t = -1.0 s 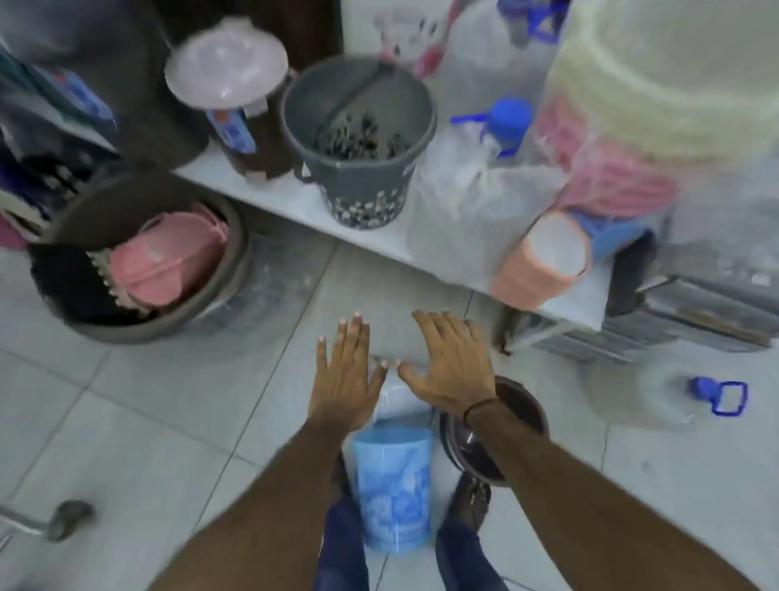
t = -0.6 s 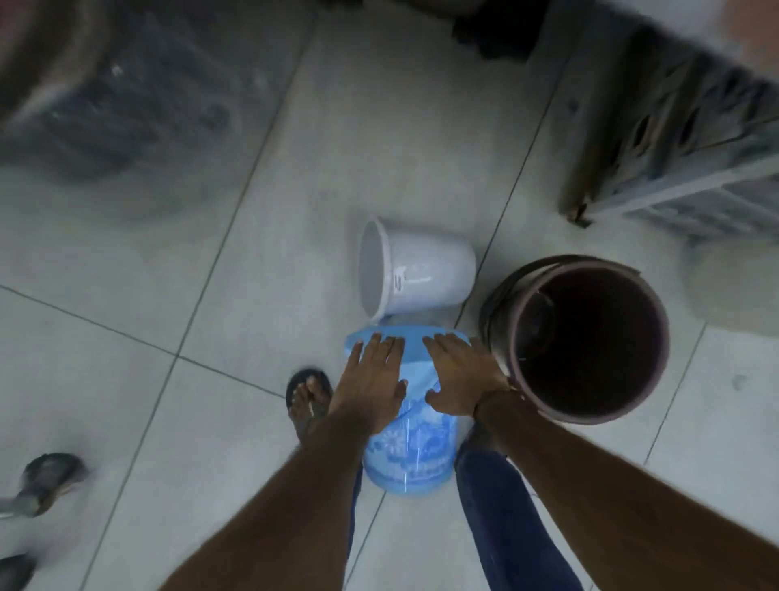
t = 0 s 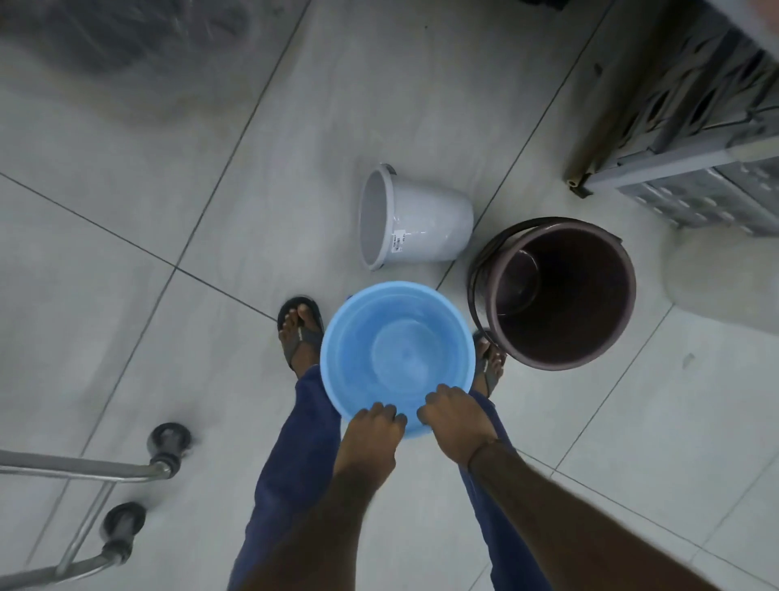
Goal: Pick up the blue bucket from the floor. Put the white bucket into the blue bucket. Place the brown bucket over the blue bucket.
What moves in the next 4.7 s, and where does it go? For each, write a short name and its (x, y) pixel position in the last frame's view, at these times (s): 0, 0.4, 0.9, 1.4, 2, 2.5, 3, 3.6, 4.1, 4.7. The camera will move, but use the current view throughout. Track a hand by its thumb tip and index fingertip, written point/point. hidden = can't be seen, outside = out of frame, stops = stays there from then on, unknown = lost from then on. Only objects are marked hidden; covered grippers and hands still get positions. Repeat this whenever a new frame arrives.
blue plastic bucket: (398, 357) (416, 382) (419, 379) (419, 379) (419, 379) (419, 379) (419, 379) (419, 379) (419, 379) (413, 397)
small white bucket: (415, 221) (415, 221) (415, 221) (406, 223) (373, 215) (383, 242) (384, 226) (443, 408) (419, 385) (413, 394)
left hand: (376, 453)/(391, 441) (421, 466)/(429, 451) (422, 389)/(421, 377) (391, 259)/(387, 257) (354, 281)/(365, 265) (342, 238)/(320, 247) (323, 226)/(303, 217) (376, 415)/(355, 378) (375, 376)/(357, 350) (365, 375)/(344, 354)
right hand: (444, 419)/(431, 418) (482, 441)/(472, 436) (486, 362)/(468, 352) (390, 212)/(389, 217) (413, 246)/(409, 247) (410, 223)/(430, 205) (456, 212)/(462, 192) (540, 436)/(556, 397) (476, 397)/(490, 373) (525, 407)/(517, 389)

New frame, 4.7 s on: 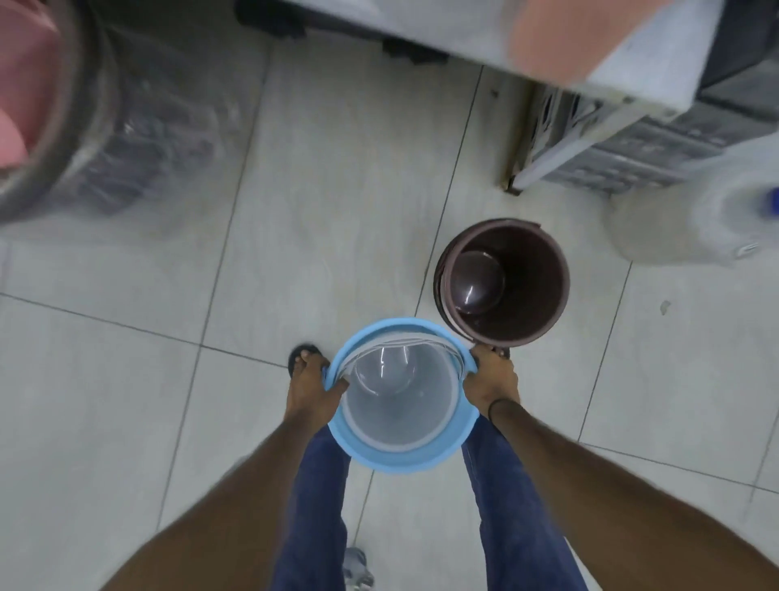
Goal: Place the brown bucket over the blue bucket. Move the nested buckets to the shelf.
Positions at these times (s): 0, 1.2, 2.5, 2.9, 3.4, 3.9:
blue plastic bucket: (400, 395) (500, 290) hidden hidden hidden outside
small white bucket: (399, 392) (524, 279) hidden hidden hidden outside
dark brown bucket: (502, 281) hidden hidden hidden hidden outside
left hand: (346, 382)/(329, 370) (472, 269)/(445, 266) unknown
right hand: (475, 375)/(468, 363) (584, 269)/(588, 258) unknown

